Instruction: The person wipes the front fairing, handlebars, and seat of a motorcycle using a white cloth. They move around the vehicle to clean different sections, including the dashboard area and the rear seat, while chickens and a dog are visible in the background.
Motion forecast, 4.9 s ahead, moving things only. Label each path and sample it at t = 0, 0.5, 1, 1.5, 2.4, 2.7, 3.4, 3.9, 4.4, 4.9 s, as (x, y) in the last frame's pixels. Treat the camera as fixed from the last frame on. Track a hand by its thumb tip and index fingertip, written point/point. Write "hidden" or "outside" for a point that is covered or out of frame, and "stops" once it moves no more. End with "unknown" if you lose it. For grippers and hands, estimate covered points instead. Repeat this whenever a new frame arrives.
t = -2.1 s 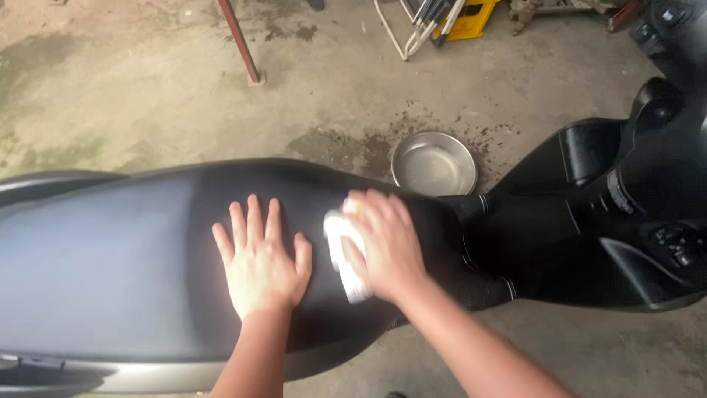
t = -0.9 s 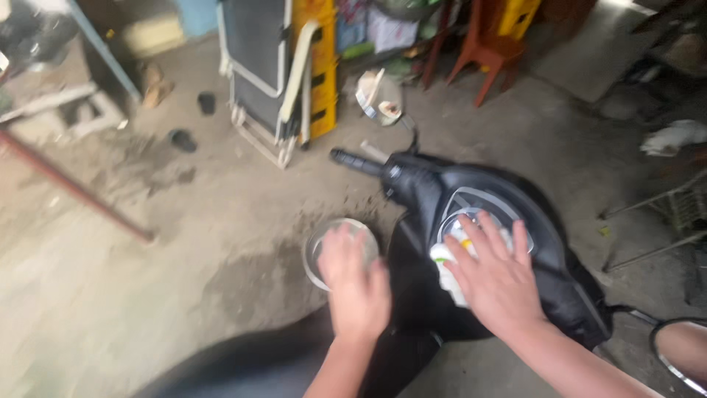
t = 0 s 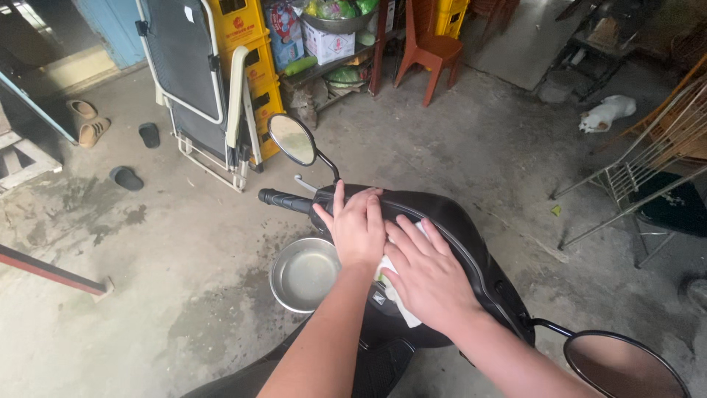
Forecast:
white cloth with green and yellow print: (402, 282) (455, 272) (476, 317) (475, 325) (367, 206) (367, 210) (421, 255) (418, 263) (413, 281) (480, 303)
left hand: (368, 199)/(385, 195) (381, 206)/(387, 197) (379, 206)/(387, 197) (379, 207)/(384, 196) (392, 208)/(375, 177) (400, 221)/(382, 188) (465, 287)/(440, 246) (448, 303)/(427, 253) (450, 313)/(423, 268) (510, 358)/(500, 304)
right hand: (384, 271)/(384, 242) (458, 253)/(455, 227) (464, 341)/(454, 306) (476, 345)/(447, 317) (417, 197)/(419, 182) (421, 198)/(414, 191) (432, 190)/(419, 188) stops

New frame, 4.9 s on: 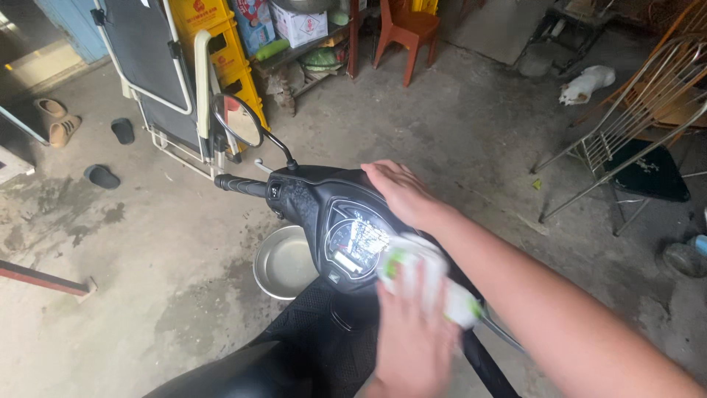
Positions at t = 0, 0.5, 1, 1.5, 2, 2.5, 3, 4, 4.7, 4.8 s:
white cloth with green and yellow print: (425, 276) (445, 260) (494, 283) (448, 255) (441, 230) (447, 214) (447, 203) (436, 194) (449, 195) (445, 188)
left hand: (455, 328)/(442, 276) (469, 293)/(469, 242) (493, 272)/(506, 259) (425, 208)/(399, 188) (392, 194)/(365, 178) (359, 194)/(336, 190) (382, 189)/(347, 191) (381, 194)/(351, 190) (380, 191)/(342, 196) (379, 193)/(344, 198)
right hand: (373, 165)/(362, 166) (455, 250)/(448, 210) (473, 226)/(439, 223) (425, 228)/(411, 196) (443, 238)/(434, 199) (452, 250)/(439, 214) (453, 226)/(436, 188) (440, 205)/(429, 183) (467, 227)/(445, 203) (460, 207)/(436, 191)

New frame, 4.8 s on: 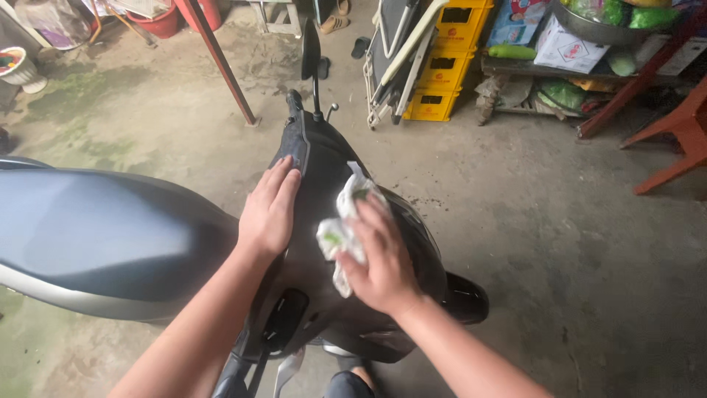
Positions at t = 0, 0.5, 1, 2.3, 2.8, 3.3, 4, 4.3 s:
white cloth with green and yellow print: (349, 227) (318, 178) (296, 150) (282, 161) (290, 157) (308, 133) (369, 175) (346, 173)
left hand: (295, 170)/(292, 157) (279, 169)/(276, 158) (278, 178)/(268, 169) (275, 183)/(263, 197) (279, 183)/(255, 198) (283, 178)/(278, 190) (283, 207)/(282, 201) (274, 196)/(265, 197)
right hand: (336, 253)/(340, 220) (313, 202)/(313, 173) (299, 164)/(296, 152) (277, 164)/(270, 151) (289, 149)/(276, 146) (313, 132)/(294, 119) (407, 197)/(385, 188) (373, 205)/(349, 187)

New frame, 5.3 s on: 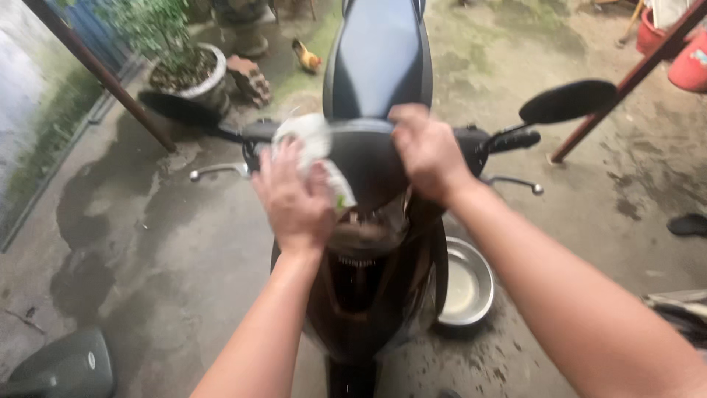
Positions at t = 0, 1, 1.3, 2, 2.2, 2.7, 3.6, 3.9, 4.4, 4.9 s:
white cloth with green and yellow print: (312, 161) (360, 201) (340, 167) (298, 224) (290, 234) (321, 252) (383, 290) (394, 306) (394, 304) (395, 317)
left hand: (320, 166)/(300, 140) (384, 212)/(351, 192) (364, 173)/(329, 154) (324, 232)/(314, 207) (311, 242)/(306, 220) (324, 273)/(311, 249) (394, 306)/(380, 276) (400, 329)/(389, 307) (406, 323)/(392, 301) (376, 386)/(367, 312)
right hand: (398, 127)/(389, 116) (418, 142)/(404, 128) (415, 143)/(404, 126) (342, 308)/(321, 290) (317, 307)/(309, 265) (300, 329)/(299, 287) (394, 311)/(381, 286) (401, 331)/(391, 310) (406, 329)/(396, 307) (378, 349)/(372, 313)

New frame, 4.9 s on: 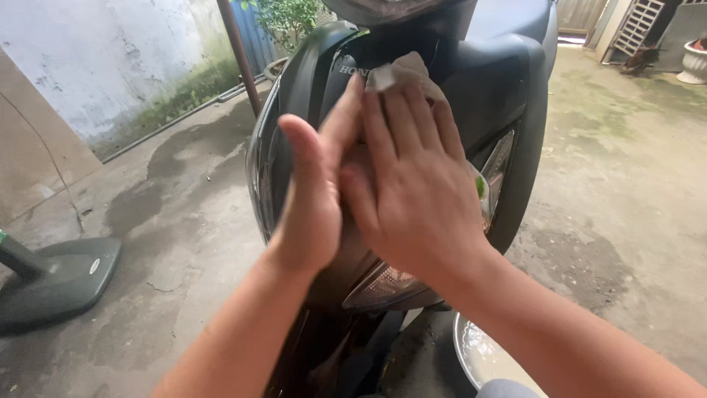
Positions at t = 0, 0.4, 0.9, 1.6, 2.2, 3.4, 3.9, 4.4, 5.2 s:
white cloth with green and yellow print: (411, 111) (428, 84) (446, 94) (376, 246) (420, 142) outside hidden hidden outside
left hand: (289, 128)/(355, 80) (339, 103)/(331, 72) (348, 111)/(332, 72) (340, 107)/(334, 71) (364, 120)/(359, 63) outside unknown
right hand: (351, 169)/(368, 103) (380, 134)/(381, 91) (402, 143)/(403, 110) (349, 289)/(345, 270) (394, 190)/(391, 152) outside unknown

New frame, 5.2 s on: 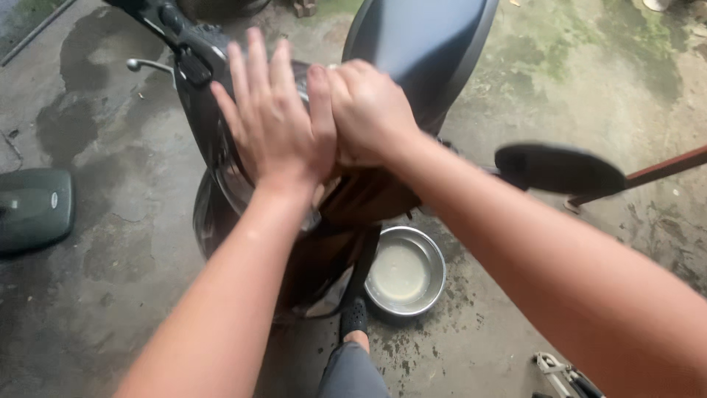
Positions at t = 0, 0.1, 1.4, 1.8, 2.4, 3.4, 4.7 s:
white cloth with green and yellow print: (345, 138) (344, 109) (368, 96) (430, 113) (492, 131) (424, 40) (416, 10)
left hand: (316, 72)/(285, 39) (317, 63)/(257, 33) (323, 67)/(266, 60) (367, 77)/(323, 63) (418, 71)/(370, 63) (402, 39)/(376, 73) (383, 48)/(368, 45)
right hand: (323, 109)/(329, 93) (336, 92)/(335, 100) (373, 89)/(339, 76) (438, 118)/(405, 103) (505, 125)/(474, 139) (437, 52)/(416, 35) (425, 22)/(413, 18)

